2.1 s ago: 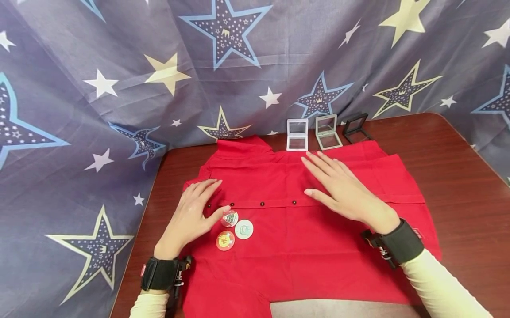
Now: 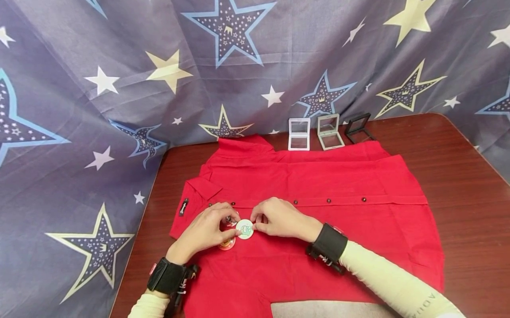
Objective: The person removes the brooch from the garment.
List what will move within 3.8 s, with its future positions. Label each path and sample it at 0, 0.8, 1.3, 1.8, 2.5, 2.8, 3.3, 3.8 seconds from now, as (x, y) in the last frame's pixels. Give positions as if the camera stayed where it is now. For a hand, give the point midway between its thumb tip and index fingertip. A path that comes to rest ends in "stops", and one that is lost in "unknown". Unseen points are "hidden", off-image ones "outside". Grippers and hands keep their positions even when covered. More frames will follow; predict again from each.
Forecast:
right hand: (244, 224) (246, 223) (244, 223) (243, 224) (242, 229) (241, 230) (242, 232) (243, 235)

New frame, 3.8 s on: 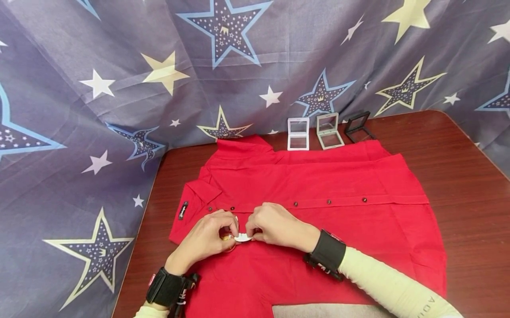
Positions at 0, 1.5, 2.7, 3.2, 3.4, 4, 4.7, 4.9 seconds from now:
right hand: (243, 237) (238, 236) (239, 237) (238, 235) (238, 234) (240, 234) (240, 226) (241, 225)

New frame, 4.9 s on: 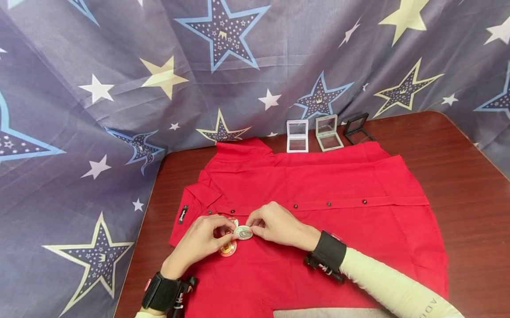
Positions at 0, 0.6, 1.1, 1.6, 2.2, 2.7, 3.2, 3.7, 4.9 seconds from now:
round white brooch with green design: (243, 232) (244, 233) (244, 234) (244, 237) (244, 240) (248, 236) (255, 231) (265, 227) (283, 211)
left hand: (227, 234) (225, 233) (224, 233) (224, 233) (225, 233) (229, 230) (235, 229) (244, 227) (267, 220)
right hand: (241, 227) (240, 227) (240, 228) (241, 233) (241, 234) (246, 230) (253, 225) (264, 221) (282, 209)

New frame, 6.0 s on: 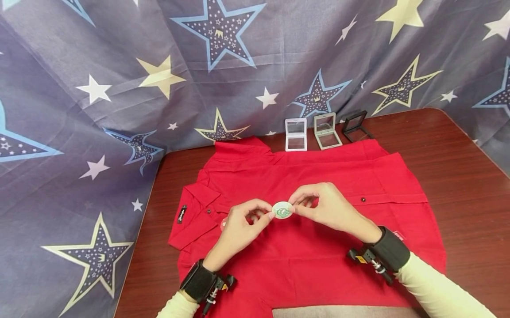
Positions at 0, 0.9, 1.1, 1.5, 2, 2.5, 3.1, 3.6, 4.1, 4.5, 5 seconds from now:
left hand: (263, 213) (264, 213) (266, 214) (265, 214) (266, 214) (268, 216) (270, 218) (272, 221) (269, 216) (270, 214) (273, 219)

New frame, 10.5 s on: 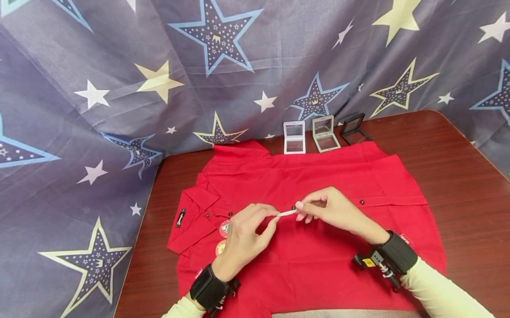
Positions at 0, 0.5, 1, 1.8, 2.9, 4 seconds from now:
round white brooch with green design: (288, 213) (290, 215) (291, 215) (292, 210) (287, 209) (293, 167)
right hand: (287, 209) (286, 211) (288, 212) (291, 205) (288, 205) (290, 165)

